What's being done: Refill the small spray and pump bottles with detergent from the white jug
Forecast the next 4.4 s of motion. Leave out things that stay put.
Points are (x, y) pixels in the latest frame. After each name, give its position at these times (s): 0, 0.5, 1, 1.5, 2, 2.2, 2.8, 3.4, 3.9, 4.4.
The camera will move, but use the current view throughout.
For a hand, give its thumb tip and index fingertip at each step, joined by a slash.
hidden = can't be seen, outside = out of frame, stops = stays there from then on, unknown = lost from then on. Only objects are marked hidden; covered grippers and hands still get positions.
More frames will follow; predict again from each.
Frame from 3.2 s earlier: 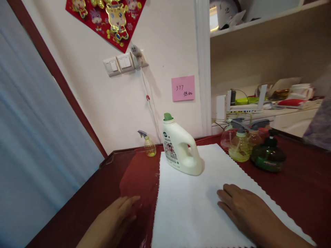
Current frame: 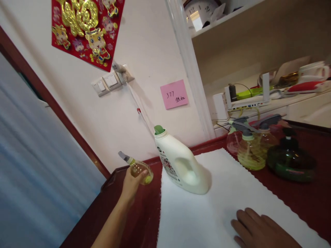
small yellow translucent spray bottle: (142, 173) (214, 247) outside (225, 244) (232, 245) (233, 244) (234, 244) (236, 232) (233, 213) (186, 216)
grey trigger spray head with tube: (126, 158) (173, 198) (182, 207) (129, 198) (85, 199) (113, 195) (134, 212) (136, 215) stops
left hand: (146, 169)/(140, 164) outside/(202, 213) (194, 227)/(191, 204) (140, 209)/(144, 191) (98, 204)/(103, 191) (119, 206)/(122, 194) (128, 226)/(134, 218) outside (156, 247)/(157, 218) (199, 233)/(182, 191)

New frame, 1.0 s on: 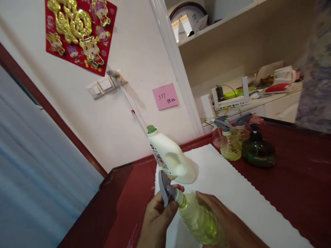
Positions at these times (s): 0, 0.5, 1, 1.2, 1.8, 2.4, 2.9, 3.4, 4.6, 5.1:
small yellow translucent spray bottle: (199, 219) (203, 217) (208, 216) (209, 216) (209, 215) (211, 207) (212, 195) (175, 198) (165, 190) (165, 190)
grey trigger spray head with tube: (168, 189) (125, 184) (89, 186) (112, 186) (132, 204) (133, 206) stops
white detergent jug with green spout: (171, 157) (171, 157) (171, 157) (171, 157) (171, 157) (171, 157) (171, 157) (171, 157) (197, 170) (204, 172)
left hand: (175, 201)/(176, 188) (134, 190)/(138, 180) (100, 190)/(104, 182) (117, 194)/(119, 185) (126, 215)/(131, 209) outside (149, 226)/(151, 204) (183, 210)/(171, 180) (168, 200)/(159, 180) (169, 200)/(159, 180)
right hand: (204, 245)/(194, 194) (211, 238)/(197, 193) (211, 232)/(201, 191) (211, 230)/(203, 191) (211, 230)/(202, 191) (210, 219)/(207, 185) (211, 207)/(212, 178) (192, 210)/(188, 173) (176, 163)/(182, 146) (187, 188)/(182, 167)

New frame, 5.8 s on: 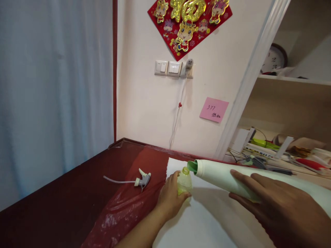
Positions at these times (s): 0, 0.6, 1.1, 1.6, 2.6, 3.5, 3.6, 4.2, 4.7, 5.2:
white detergent jug with green spout: (261, 189) (260, 186) (262, 185) (263, 184) (264, 183) (265, 183) (265, 183) (267, 183) stops
right hand: (242, 194)/(234, 175) (244, 191)/(231, 175) (244, 190)/(231, 174) (243, 190)/(231, 174) (248, 190)/(234, 174) (252, 191)/(236, 175) (253, 191)/(237, 175) stops

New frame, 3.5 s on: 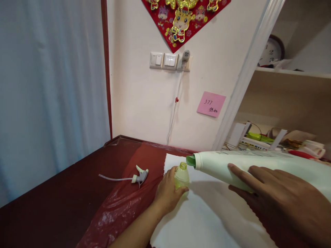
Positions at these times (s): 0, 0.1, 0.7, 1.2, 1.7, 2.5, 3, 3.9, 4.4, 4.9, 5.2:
white detergent jug with green spout: (261, 175) (261, 175) (263, 175) (264, 175) (264, 175) (265, 173) (266, 173) (265, 173) (263, 173) (260, 180) (234, 177)
right hand: (249, 184)/(233, 168) (250, 184)/(234, 168) (250, 184)/(234, 168) (251, 184)/(234, 168) (252, 184)/(234, 168) (253, 184)/(235, 168) (255, 183)/(235, 169) (253, 181)/(234, 168) (250, 180)/(233, 169) (235, 182)/(229, 167) (227, 168)/(231, 157)

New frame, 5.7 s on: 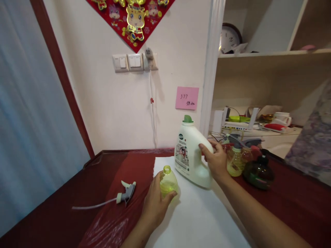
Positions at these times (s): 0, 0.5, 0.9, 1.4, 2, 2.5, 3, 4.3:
grey trigger spray head with tube: (127, 193) (127, 193) (127, 193) (129, 192) (125, 180) (149, 140) (146, 136) (164, 164)
left hand: (171, 192)/(162, 173) (171, 190)/(161, 171) (169, 187)/(162, 168) (130, 190)/(135, 185) (121, 190)/(127, 178) (156, 142)/(147, 136) (155, 135)/(143, 130) (168, 168)/(165, 162)
right hand: (201, 144)/(206, 141) (195, 158)/(201, 146) (167, 186)/(167, 166) (168, 185)/(167, 167) (168, 187)/(168, 169) (166, 189)/(166, 171) (166, 192)/(166, 173) (166, 189)/(167, 170)

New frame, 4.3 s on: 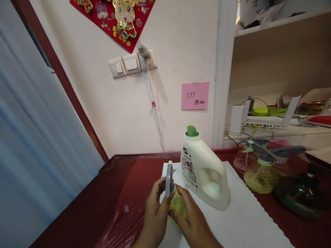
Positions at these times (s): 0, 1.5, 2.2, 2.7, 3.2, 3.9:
small yellow translucent spray bottle: (177, 206) (178, 205) (173, 213) (174, 210) (172, 213) (172, 213)
grey trigger spray head with tube: (170, 180) (171, 186) (168, 187) (167, 182) stops
left hand: (172, 190)/(169, 180) (173, 189)/(174, 182) (174, 196)/(176, 184) (183, 192)/(175, 187) (177, 199)/(178, 192) (176, 201)/(179, 189)
right hand: (172, 209)/(174, 185) (174, 209)/(174, 183) (173, 186)/(169, 189) (172, 185)/(173, 187) stops

